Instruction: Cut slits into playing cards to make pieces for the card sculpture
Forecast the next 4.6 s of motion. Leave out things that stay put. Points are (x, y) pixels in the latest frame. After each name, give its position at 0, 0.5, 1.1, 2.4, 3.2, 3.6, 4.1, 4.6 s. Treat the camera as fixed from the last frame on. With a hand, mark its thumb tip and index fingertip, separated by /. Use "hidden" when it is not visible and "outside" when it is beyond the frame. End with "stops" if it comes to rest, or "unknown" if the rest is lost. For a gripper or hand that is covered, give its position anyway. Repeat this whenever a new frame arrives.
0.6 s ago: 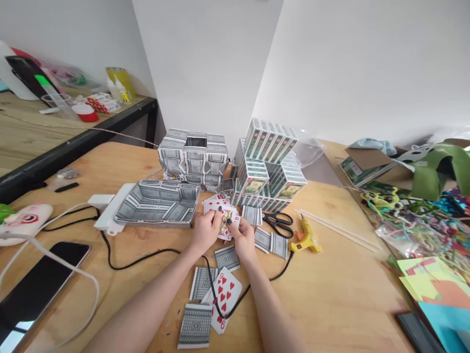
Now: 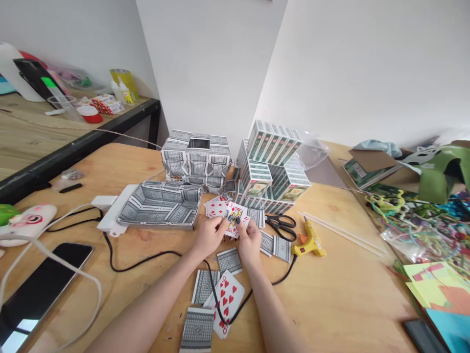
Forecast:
left hand: (228, 220)/(219, 234) (227, 218)/(225, 222) (225, 217)/(220, 225) (224, 219)/(226, 219) (224, 219)/(226, 222) (224, 219)/(226, 221) (222, 218)/(222, 220) (229, 228)/(233, 228)

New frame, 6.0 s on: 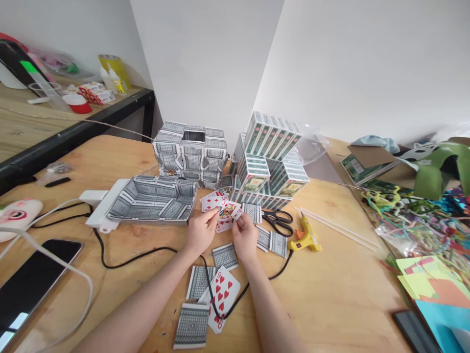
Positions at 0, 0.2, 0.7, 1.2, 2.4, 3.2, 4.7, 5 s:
red face playing card: (229, 213) (230, 214) (230, 214) (231, 215) (230, 215) (228, 212) (216, 225) (215, 223)
right hand: (233, 221)/(231, 216) (235, 221)/(233, 215) (238, 219)/(235, 226) (239, 219)/(237, 217) (243, 216)/(240, 211) (244, 216)/(238, 222) (222, 223)/(219, 231) (220, 225)/(214, 232)

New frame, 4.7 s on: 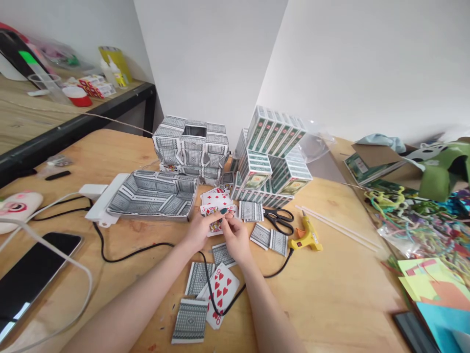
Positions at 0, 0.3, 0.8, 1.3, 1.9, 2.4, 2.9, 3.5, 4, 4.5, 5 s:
red face playing card: (216, 222) (215, 220) (215, 220) (217, 218) (217, 221) (216, 220) (227, 212) (225, 218) (224, 222) stops
left hand: (225, 212)/(227, 208) (224, 211)/(222, 210) (224, 209)/(222, 207) (226, 212)/(226, 210) (226, 212)/(228, 209) (224, 212)/(224, 210) (217, 208)/(219, 200) (218, 212)/(219, 202) (219, 213)/(222, 205) stops
right hand: (222, 220)/(218, 228) (219, 222)/(214, 229) (221, 221)/(213, 224) (222, 219)/(216, 228) (224, 219)/(217, 225) (223, 220)/(216, 226) (235, 215)/(230, 221) (233, 216)/(235, 210) (234, 217)/(236, 214) (233, 217)/(234, 211) (234, 217)/(235, 209)

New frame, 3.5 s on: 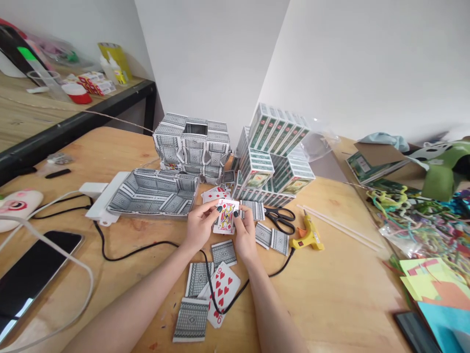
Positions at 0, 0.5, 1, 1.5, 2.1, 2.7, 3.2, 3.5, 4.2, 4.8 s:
left hand: (220, 211)/(220, 201) (220, 212)/(223, 205) (219, 212)/(223, 201) (220, 213)/(224, 203) (221, 213)/(225, 206) (220, 215)/(225, 210) (222, 214)/(228, 211) (221, 215)/(228, 214) (222, 217)/(228, 216) (204, 222)/(202, 212)

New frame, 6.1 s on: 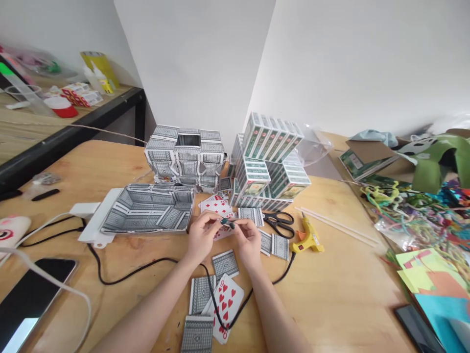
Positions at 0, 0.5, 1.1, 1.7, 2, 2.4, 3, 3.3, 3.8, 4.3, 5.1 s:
red face playing card: (225, 227) (225, 230) (226, 233) (224, 231) (221, 233) (221, 238) (221, 235) (223, 233) (221, 233) (227, 225) (228, 220)
right hand: (237, 225)/(238, 226) (259, 220)/(257, 234) (250, 220)/(250, 230) (233, 225)/(234, 227) (228, 228)/(227, 229) (225, 230)/(225, 236) (227, 232)/(222, 231) (229, 227)/(228, 233) (225, 230)/(225, 234) (235, 224)/(237, 228) (237, 223)/(239, 228)

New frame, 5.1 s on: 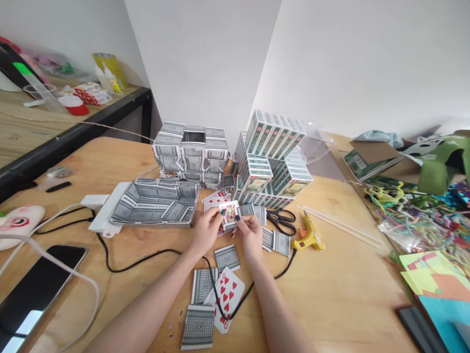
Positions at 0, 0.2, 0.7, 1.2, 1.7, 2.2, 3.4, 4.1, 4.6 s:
red face playing card: (230, 215) (228, 216) (226, 224) (227, 226) (225, 228) (226, 228) stops
right hand: (239, 218)/(241, 223) (234, 222)/(238, 216) (233, 222)/(235, 220) (233, 224)/(234, 220) (231, 224)/(234, 223) (233, 224)/(234, 220) (230, 218)/(223, 222) (228, 219)/(221, 222) (230, 218)/(224, 215)

